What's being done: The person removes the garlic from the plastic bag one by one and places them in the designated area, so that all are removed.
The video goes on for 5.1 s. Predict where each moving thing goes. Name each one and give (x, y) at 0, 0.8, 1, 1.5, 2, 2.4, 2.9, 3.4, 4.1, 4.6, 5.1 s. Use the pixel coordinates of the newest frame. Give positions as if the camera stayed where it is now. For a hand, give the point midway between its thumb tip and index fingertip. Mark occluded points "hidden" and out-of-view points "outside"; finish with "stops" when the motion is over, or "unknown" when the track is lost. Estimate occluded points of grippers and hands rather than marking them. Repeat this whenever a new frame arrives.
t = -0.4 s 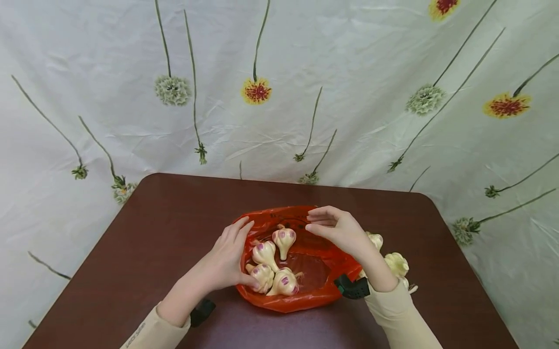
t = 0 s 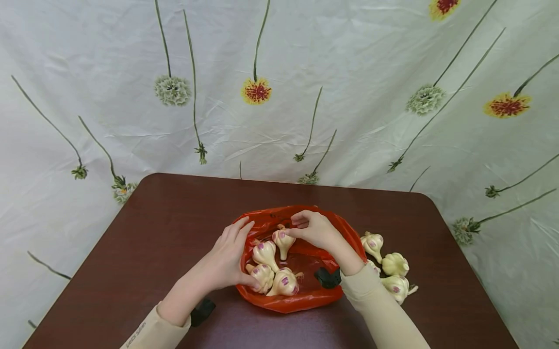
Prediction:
white garlic bulb with purple marks: (284, 239) (283, 239) (281, 240) (285, 239) (282, 232) (286, 227) (321, 222) (375, 235) (388, 285) (385, 293) (373, 297)
right hand: (278, 224) (271, 239) (270, 242) (273, 243) (269, 230) (275, 223) (311, 218) (366, 233) (381, 282) (374, 291) (368, 292)

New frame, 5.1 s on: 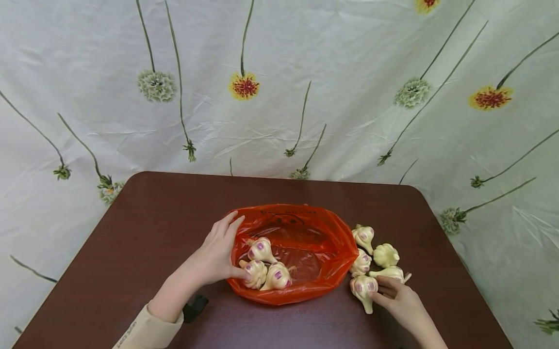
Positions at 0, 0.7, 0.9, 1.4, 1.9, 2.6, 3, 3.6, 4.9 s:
white garlic bulb with purple marks: (260, 249) (260, 249) (260, 249) (260, 249) (260, 249) (260, 249) (262, 248) (259, 248) (269, 221)
right hand: (360, 284) (357, 263) (347, 252) (303, 234) (270, 225) (253, 234) (248, 243) (248, 246) (258, 217)

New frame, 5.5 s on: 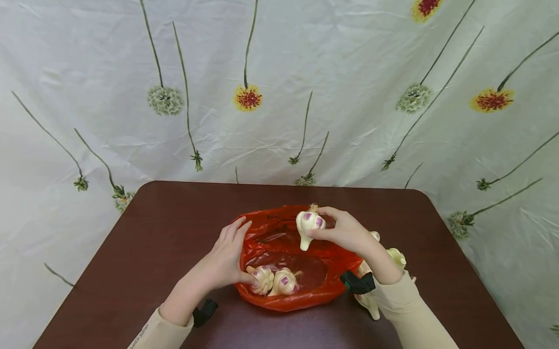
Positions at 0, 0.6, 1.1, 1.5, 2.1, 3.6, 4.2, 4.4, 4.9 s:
white garlic bulb with purple marks: (309, 224) (363, 231) (392, 252) (402, 285) (397, 312) (389, 311) stops
right hand: (300, 221) (355, 228) (383, 250) (392, 281) (389, 307) (383, 289) (342, 256) (330, 249) (292, 241)

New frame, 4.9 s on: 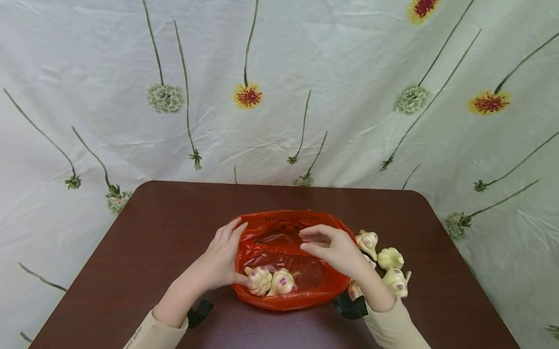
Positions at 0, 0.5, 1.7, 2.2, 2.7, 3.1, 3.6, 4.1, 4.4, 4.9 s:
white garlic bulb with purple marks: (282, 282) (282, 282) (281, 283) (281, 282) (288, 268) (299, 249) (339, 233) (373, 244) (393, 263) (418, 297)
right hand: (290, 240) (270, 245) (267, 281) (267, 279) (273, 263) (287, 245) (329, 226) (363, 235) (384, 254) (409, 288)

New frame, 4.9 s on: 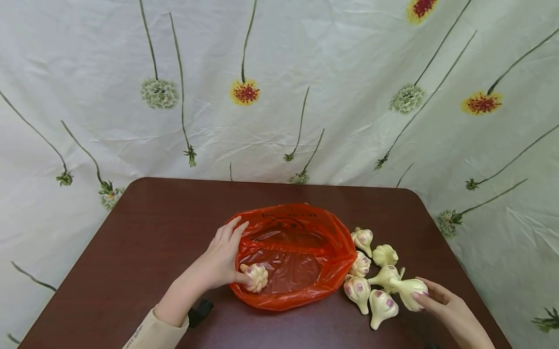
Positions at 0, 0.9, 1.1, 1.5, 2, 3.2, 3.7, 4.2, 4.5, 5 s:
white garlic bulb with purple marks: (412, 293) (405, 307) stops
right hand: (403, 284) (397, 296) (399, 292) (390, 272) (356, 246) (271, 229) (253, 240) (245, 257) (244, 268) (240, 280)

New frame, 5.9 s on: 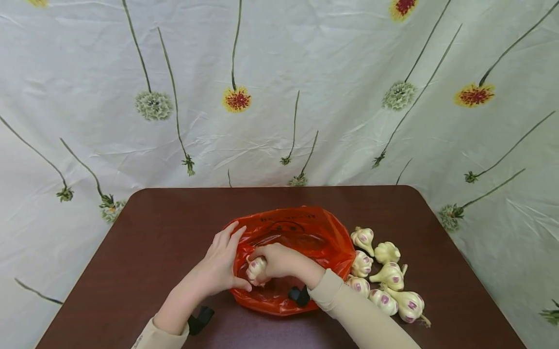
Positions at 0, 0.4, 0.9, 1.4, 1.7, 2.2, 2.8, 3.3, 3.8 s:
white ribbed garlic bulb: (258, 269) (270, 249) (304, 231) (343, 231) (364, 239) (392, 266) (421, 276) (412, 281) (411, 280)
right hand: (242, 271) (253, 246) (288, 230) (327, 227) (349, 234) (378, 261) (405, 268) (400, 274) (399, 272)

